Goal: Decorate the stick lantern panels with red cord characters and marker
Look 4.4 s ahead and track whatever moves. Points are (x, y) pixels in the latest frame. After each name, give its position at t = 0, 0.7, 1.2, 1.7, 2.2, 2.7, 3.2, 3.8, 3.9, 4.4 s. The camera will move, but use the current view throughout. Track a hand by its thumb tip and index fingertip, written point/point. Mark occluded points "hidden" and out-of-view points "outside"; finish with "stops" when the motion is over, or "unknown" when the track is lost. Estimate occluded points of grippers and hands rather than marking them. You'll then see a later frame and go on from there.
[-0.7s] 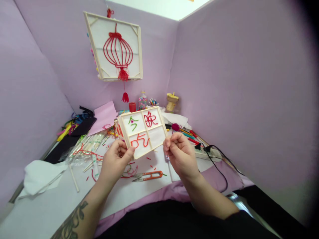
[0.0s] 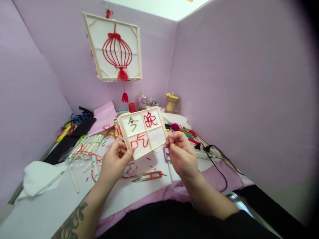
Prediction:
stick lantern box with cord characters: (142, 131) (143, 132) (143, 132) (143, 133) (141, 132) (142, 134) (148, 138) (152, 138) stops
orange thread snips: (149, 176) (149, 176) (149, 176) (149, 176) (148, 181) (163, 152) (175, 152) stops
left hand: (134, 147)/(128, 151) (134, 147)/(128, 151) (134, 148)/(128, 151) (134, 148)/(128, 152) (133, 148)/(127, 151) (137, 149)/(131, 153) (157, 155)/(150, 159) (163, 157)/(158, 158) stops
right hand: (170, 144)/(173, 140) (176, 155)/(179, 145) (175, 143)/(179, 138) (159, 166)/(160, 170) (154, 180)/(152, 182) (166, 156)/(164, 154) (175, 156)/(177, 159) (175, 154)/(180, 162) stops

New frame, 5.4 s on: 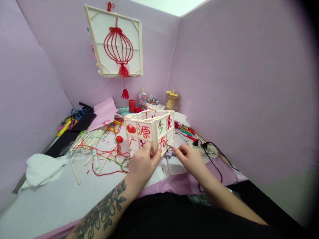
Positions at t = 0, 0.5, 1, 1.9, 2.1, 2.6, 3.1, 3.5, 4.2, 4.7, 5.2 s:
stick lantern box with cord characters: (150, 133) (152, 133) (152, 133) (152, 133) (152, 133) (152, 133) (151, 133) (151, 132) (151, 133) (147, 128) (146, 128)
orange thread snips: (172, 147) (171, 147) (171, 148) (171, 148) (171, 148) (172, 149) (174, 142) (177, 136) (176, 137) (269, 123) (204, 142)
left hand: (160, 151)/(153, 153) (162, 152)/(155, 154) (162, 152)/(156, 154) (162, 152)/(157, 154) (162, 153)/(157, 154) (162, 152)/(156, 154) (161, 152)/(155, 155) (160, 152)/(154, 154) (159, 152)/(153, 155) (146, 143)/(140, 147) (144, 141)/(138, 145)
right hand: (173, 148)/(178, 156) (172, 148)/(177, 156) (172, 148)/(177, 155) (172, 149)/(179, 157) (172, 148)/(179, 157) (174, 149)/(180, 156) (168, 143)/(168, 143) (171, 138)/(172, 141) (172, 137)/(174, 139) (236, 125)/(238, 128) unknown

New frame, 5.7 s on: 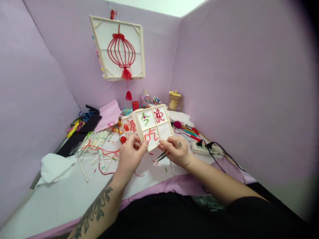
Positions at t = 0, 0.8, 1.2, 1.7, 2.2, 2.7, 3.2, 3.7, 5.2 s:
stick lantern box with cord characters: (150, 127) (150, 127) (150, 126) (155, 132) (141, 128) stops
orange thread snips: (163, 155) (183, 150) (231, 155) (188, 135) (175, 137) (167, 138) (166, 139) (163, 140) (163, 140)
bright red ball of cord: (123, 139) (123, 139) (123, 139) (123, 139) (123, 139) (123, 139) (123, 140) (119, 138) (209, 136)
left hand: (147, 141)/(141, 144) (147, 141)/(141, 144) (147, 140)/(141, 143) (153, 148)/(150, 147) (130, 142)/(129, 141) (119, 142)/(121, 142) (121, 143)/(125, 141) (121, 140)/(121, 136) (122, 138)/(122, 144)
right hand: (161, 146)/(161, 144) (181, 141)/(177, 142) (216, 158)/(219, 161) (185, 127)/(180, 134) unknown

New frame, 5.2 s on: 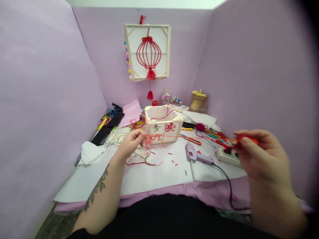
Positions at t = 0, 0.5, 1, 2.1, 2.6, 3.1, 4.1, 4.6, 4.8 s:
bright red ball of cord: (246, 141) (237, 152) (227, 164) (199, 144) (164, 148) (187, 138) (162, 151) (142, 155) (140, 149)
left hand: (146, 133)/(145, 139) (106, 120)/(109, 127) (142, 129)/(140, 131) (174, 217)/(192, 205) (165, 145)/(172, 147) (160, 141)/(159, 139) (157, 144)/(160, 135) (148, 155)/(148, 149) (145, 162)/(146, 152)

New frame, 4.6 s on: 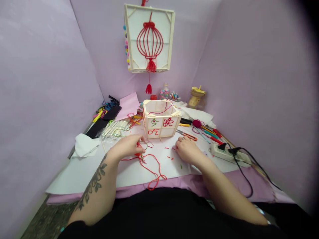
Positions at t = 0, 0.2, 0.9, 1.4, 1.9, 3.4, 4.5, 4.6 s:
bright red ball of cord: (139, 149) (137, 144) (127, 121) (138, 130) (138, 131) (139, 123) hidden hidden
left hand: (145, 150)/(145, 144) (141, 156)/(142, 146) (133, 120)/(128, 122) (128, 120)/(128, 117) (127, 121)/(127, 119) (139, 125)/(140, 120) (121, 122)/(120, 118) (123, 123)/(122, 117)
right hand: (177, 147)/(177, 150) (187, 139)/(186, 142) (211, 167)/(199, 155) (216, 132)/(214, 138) (197, 124)/(194, 120) (157, 131)/(160, 119) unknown

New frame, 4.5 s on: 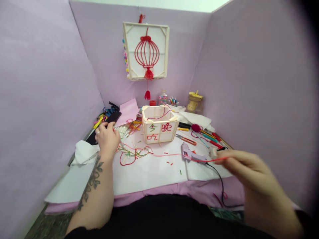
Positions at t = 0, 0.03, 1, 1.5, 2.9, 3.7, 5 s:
stick lantern box with cord characters: (160, 125) (160, 125) (160, 125) (160, 125) (160, 125) (158, 125) (154, 118)
left hand: (120, 128)/(119, 124) (122, 128)/(121, 123) (147, 145)/(143, 149) (157, 168)/(157, 165) (147, 137)/(147, 138) (144, 138)/(137, 145) (142, 133)/(137, 141)

